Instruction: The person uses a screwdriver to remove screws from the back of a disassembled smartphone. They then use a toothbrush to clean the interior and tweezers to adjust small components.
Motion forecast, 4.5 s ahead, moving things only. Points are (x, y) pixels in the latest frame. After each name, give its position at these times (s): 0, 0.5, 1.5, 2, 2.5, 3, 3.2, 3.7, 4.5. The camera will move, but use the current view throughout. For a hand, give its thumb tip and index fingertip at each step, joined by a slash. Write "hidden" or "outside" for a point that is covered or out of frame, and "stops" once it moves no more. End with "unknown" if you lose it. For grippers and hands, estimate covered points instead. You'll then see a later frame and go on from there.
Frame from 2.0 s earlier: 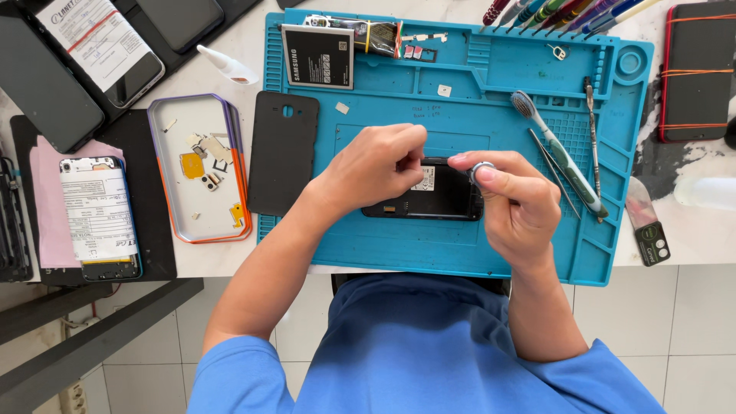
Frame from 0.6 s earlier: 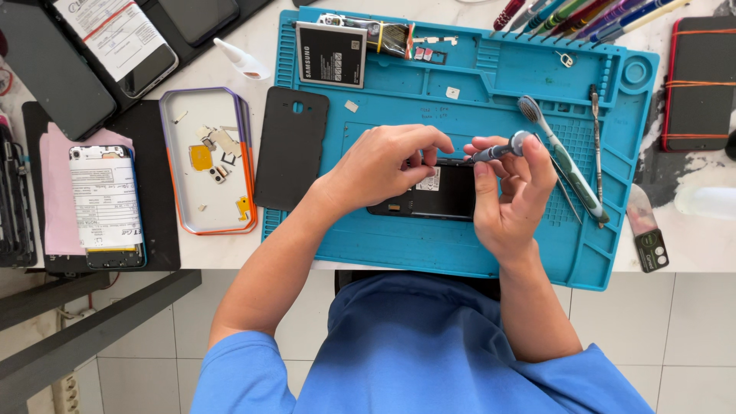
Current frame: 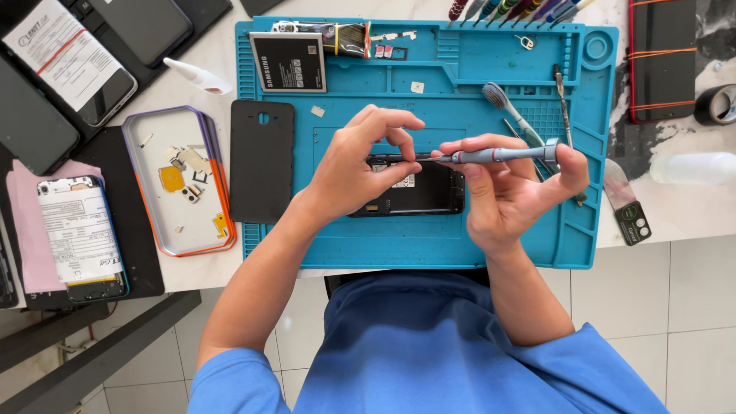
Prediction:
black smartphone with back cover removed: (407, 186) (407, 186) (416, 179) (420, 176) (418, 177) (423, 173) stops
blue-grey precision screwdriver: (492, 155) (489, 157) (492, 147) (486, 146) (472, 154) (480, 163) (470, 158) (478, 157) (479, 160)
left hand: (421, 164)/(419, 130) (421, 164)/(420, 130) (369, 201)/(391, 147) (380, 207)/(404, 144) (382, 211)/(403, 137) (380, 206)/(398, 140) (387, 208)/(409, 145) (414, 204)/(419, 183) (420, 204)/(420, 194)
right hand: (472, 162)/(543, 153) (469, 163)/(538, 157) (467, 159)/(541, 143) (463, 157)/(522, 145) (448, 161)/(512, 149) (464, 178)/(507, 135) (453, 176)/(500, 131) (464, 170)/(514, 125) (465, 175)/(515, 129)

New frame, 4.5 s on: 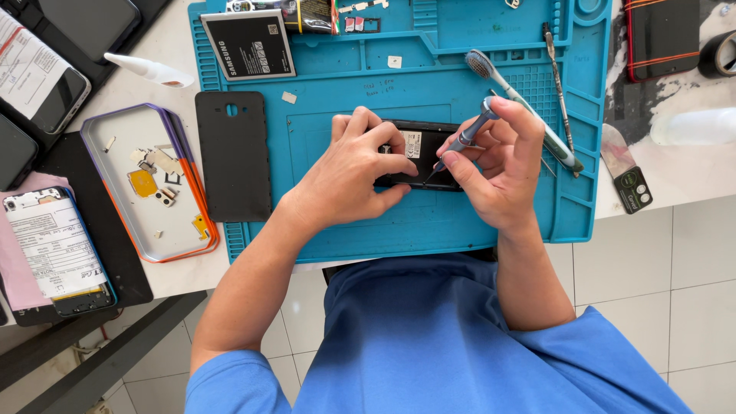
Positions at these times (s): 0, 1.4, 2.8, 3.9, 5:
blue-grey precision screwdriver: (463, 138) (513, 122) (471, 106) (445, 118) (428, 109)
left hand: (405, 188)/(405, 178) (408, 142)/(401, 152) (410, 138)/(378, 100) (412, 139)/(390, 102) (381, 134)/(385, 112)
right hand: (450, 154)/(501, 101) (491, 135)/(592, 85) (453, 123)/(527, 95) (436, 136)/(484, 102) (443, 113)/(446, 97)

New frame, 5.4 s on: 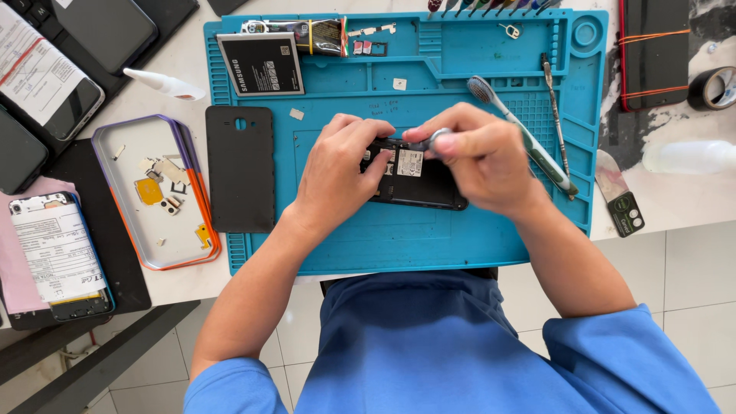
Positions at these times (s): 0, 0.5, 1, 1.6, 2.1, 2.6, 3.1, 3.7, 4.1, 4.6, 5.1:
left hand: (386, 153)/(392, 133) (329, 132)/(333, 124) (285, 134)/(292, 137) (291, 139)/(287, 144) (300, 127)/(296, 133) (309, 124)/(317, 127) (311, 121)/(321, 113) (336, 129)/(344, 128) (362, 140)/(372, 138) (369, 144)/(379, 138) (372, 148)/(382, 142)
right hand: (432, 145)/(433, 145) (424, 147)/(436, 131) (412, 148)/(413, 151) (418, 153)/(430, 144) (422, 152)/(436, 139) (423, 152)/(438, 139) (423, 152)/(438, 139) (413, 158)/(426, 142) (421, 150)/(430, 136) (420, 157)/(442, 136) (414, 160)/(434, 143)

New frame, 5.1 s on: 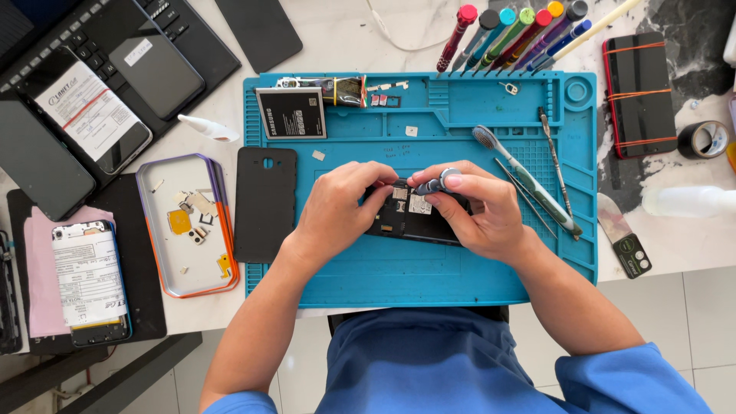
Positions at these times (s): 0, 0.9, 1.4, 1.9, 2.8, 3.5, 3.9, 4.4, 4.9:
blue-grey precision screwdriver: (435, 184) (481, 178) (485, 171) (482, 175) (406, 167) (378, 168) (378, 177) stops
left hand: (387, 186)/(397, 181) (399, 178)/(397, 167) (408, 190)/(391, 166) (410, 193)/(395, 166) (359, 170)/(361, 163) (361, 182)/(373, 164) (362, 182)/(374, 162) stops
right hand: (427, 197)/(445, 181) (467, 190)/(530, 172) (475, 178)/(539, 169) (471, 182)/(532, 176) (410, 177)/(426, 154) (372, 187)/(385, 154) (382, 186)/(384, 171) (377, 183)/(378, 173) (372, 187)/(397, 162)

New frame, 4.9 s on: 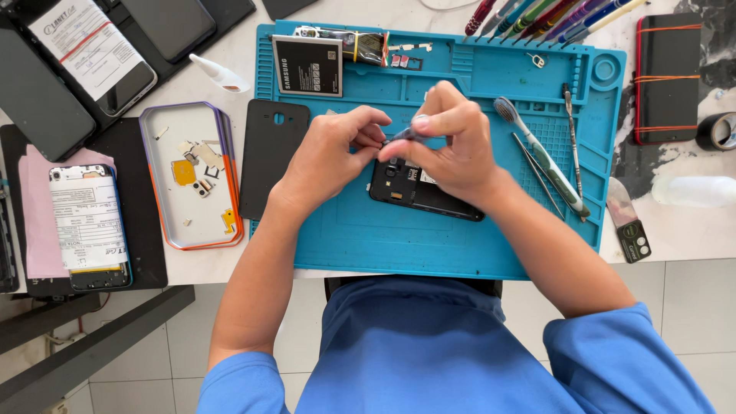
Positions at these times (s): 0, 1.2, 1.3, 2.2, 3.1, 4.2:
blue-grey precision screwdriver: (405, 135) (402, 117) (422, 105) (453, 112) (439, 125) (389, 200)
left hand: (375, 151)/(390, 127) (370, 153)/(393, 124) (371, 151)/(395, 123) (403, 151)/(401, 122) (403, 154)/(404, 128) (373, 194)/(385, 148)
right hand: (392, 148)/(422, 122) (402, 134)/(415, 100) (411, 126)/(446, 86) (433, 133)/(496, 92) (422, 146)/(473, 109) (405, 203)/(391, 207)

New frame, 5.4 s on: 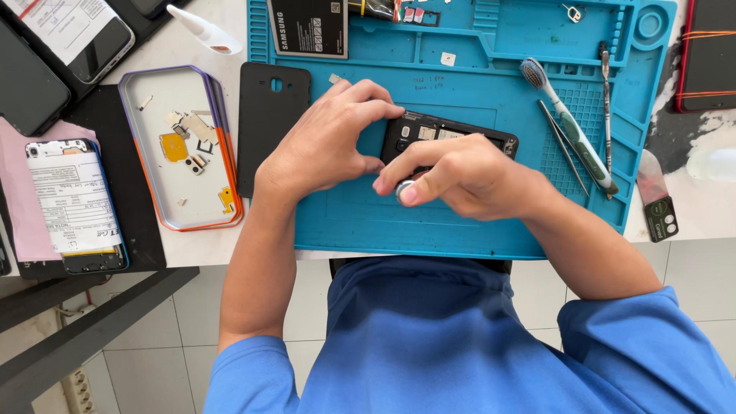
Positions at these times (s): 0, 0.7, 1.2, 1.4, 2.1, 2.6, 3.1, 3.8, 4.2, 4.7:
black smartphone with back cover removed: (449, 151) (452, 150) (452, 157) (459, 147) (437, 114) (423, 119) (405, 92) (344, 72) (356, 78) (344, 80)
blue-grey precision screwdriver: (404, 190) (408, 179) (477, 88) (481, 84) hidden hidden (477, 82) hidden hidden hidden
left hand: (381, 170)/(398, 115) (383, 169)/(393, 125) (392, 190)/(409, 118) (391, 171)/(434, 99) (396, 95)/(413, 79) (382, 91)/(394, 77) (359, 70)/(379, 73) (293, 45)/(291, 35) (311, 46)/(325, 70) (299, 53)/(312, 54)
right hand: (415, 178)/(408, 197) (403, 187)/(399, 192) (479, 102)/(474, 86) (480, 100)/(485, 72) (464, 111)/(452, 96) (452, 111)/(437, 101) (442, 130)/(430, 126) (447, 47)/(450, 47) stops

